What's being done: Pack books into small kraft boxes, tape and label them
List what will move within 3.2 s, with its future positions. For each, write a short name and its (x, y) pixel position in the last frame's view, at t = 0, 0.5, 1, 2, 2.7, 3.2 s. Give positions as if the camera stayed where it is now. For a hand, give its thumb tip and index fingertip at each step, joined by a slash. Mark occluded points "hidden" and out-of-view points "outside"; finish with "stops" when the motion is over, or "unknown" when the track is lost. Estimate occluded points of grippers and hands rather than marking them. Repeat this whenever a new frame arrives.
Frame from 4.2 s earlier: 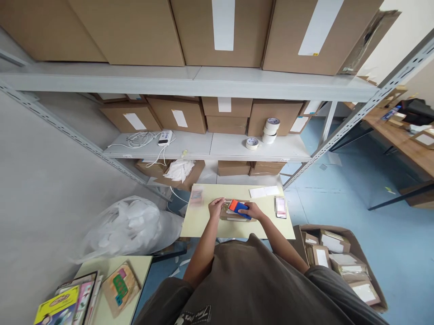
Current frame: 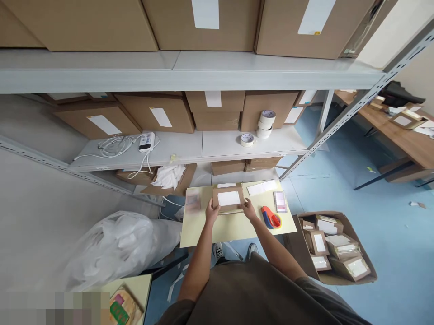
left hand: (219, 205)/(211, 197) (220, 207)/(214, 200) (218, 219)/(215, 206) (225, 215)/(226, 209) stops

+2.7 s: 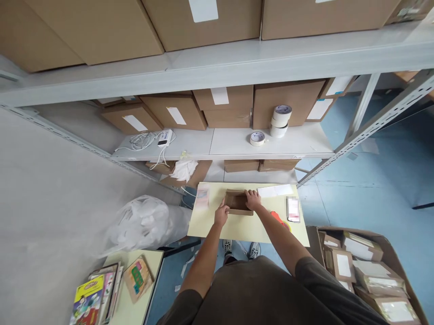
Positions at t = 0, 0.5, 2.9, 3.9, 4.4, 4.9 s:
small pink plastic-wrapped book: (202, 196) (202, 196) hidden (236, 202) hidden hidden
left hand: (227, 213)/(230, 211) (227, 215)/(231, 208) (235, 205)/(235, 210) (223, 213)/(223, 205) (226, 203)/(219, 188) (226, 196)/(228, 196)
right hand: (247, 202)/(244, 191) (237, 197)/(239, 188) unknown

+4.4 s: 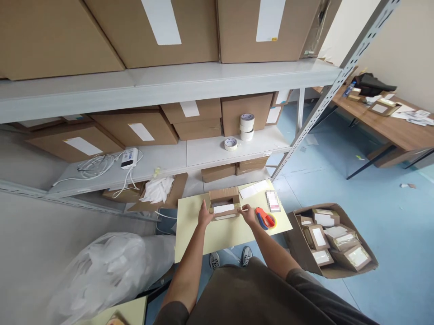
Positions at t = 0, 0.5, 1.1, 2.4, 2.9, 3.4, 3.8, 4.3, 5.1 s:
small kraft box: (224, 206) (226, 208) (221, 211) (224, 211) (219, 212) (222, 214) stops
orange and blue tape dispenser: (265, 218) (265, 218) (265, 218) (265, 216) (229, 207) (222, 211) (223, 214) (222, 209) (223, 209)
left hand: (213, 213)/(203, 199) (212, 205)/(214, 205) (208, 210)/(202, 205) (217, 208)/(210, 205) (212, 211)/(205, 206) (211, 210)/(207, 205) (214, 205)/(219, 206) (213, 206)/(215, 207) (210, 204)/(213, 207)
right hand: (239, 209)/(241, 208) (239, 211)/(240, 199) (229, 215)/(228, 206) (260, 222)/(260, 218) (232, 216)/(234, 210) (223, 218)/(226, 214) (223, 220)/(226, 217) (224, 217)/(225, 209) (221, 210)/(229, 209)

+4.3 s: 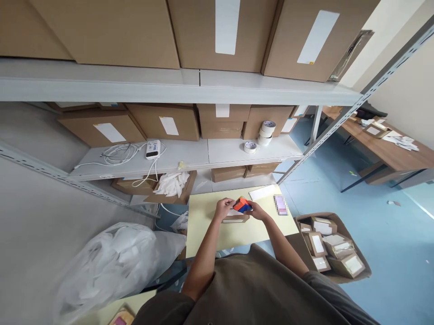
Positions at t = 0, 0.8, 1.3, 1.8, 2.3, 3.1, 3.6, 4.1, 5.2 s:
small kraft box: (235, 215) (235, 215) (235, 215) (235, 215) (238, 215) (240, 213) (223, 210) (219, 214) (219, 211)
orange and blue tape dispenser: (242, 206) (243, 205) (245, 206) (245, 205) (250, 207) (275, 209) (235, 205) (224, 205) (232, 205)
left hand: (235, 201)/(235, 203) (231, 200)/(231, 203) (213, 206)/(215, 209) (219, 208)/(216, 208) (228, 208)/(229, 211) (229, 206)/(229, 210) (209, 205)/(211, 207) (215, 202)/(216, 206) (204, 202)/(200, 203)
right hand: (243, 213)/(243, 206) (241, 206)/(247, 206) (244, 209)/(251, 208) (242, 208)/(249, 207) (247, 211)/(251, 206) (272, 212)/(278, 209) (235, 206)/(242, 206) (224, 208)/(230, 202) (231, 207)/(239, 205)

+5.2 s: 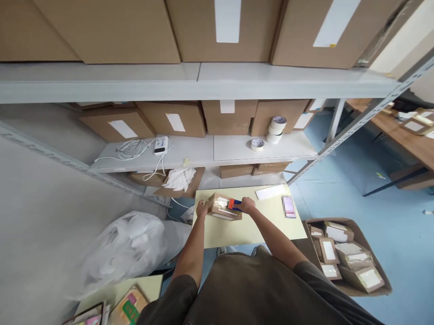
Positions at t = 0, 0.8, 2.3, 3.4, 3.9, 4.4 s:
small kraft box: (223, 208) (246, 209) (231, 206) stops
orange and blue tape dispenser: (235, 205) (254, 207) (246, 203) (273, 216) stops
left hand: (209, 198)/(205, 199) (235, 202)/(234, 202) (225, 201)/(223, 200) (224, 199)/(221, 199) unknown
right hand: (234, 206)/(242, 204) (254, 209)/(261, 207) (245, 207)/(252, 202) (264, 215)/(265, 217) (241, 198)/(237, 201) (236, 216)/(236, 216)

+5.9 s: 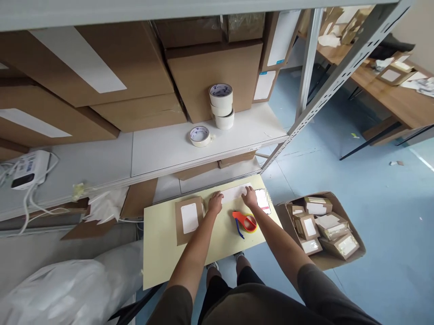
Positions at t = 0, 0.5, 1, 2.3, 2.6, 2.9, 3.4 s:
white label sheet: (233, 194) (231, 194) (230, 195) (246, 210) (241, 233) (210, 230) (208, 227)
left hand: (219, 203)/(225, 199) (219, 204)/(225, 199) (219, 206)/(224, 199) (237, 191)/(236, 190) unknown
right hand: (243, 194)/(244, 187) (241, 196)/(240, 186) (240, 197)/(239, 189) (244, 205)/(247, 202) (235, 221)/(237, 212) (235, 231)/(231, 223) (228, 245)/(226, 241)

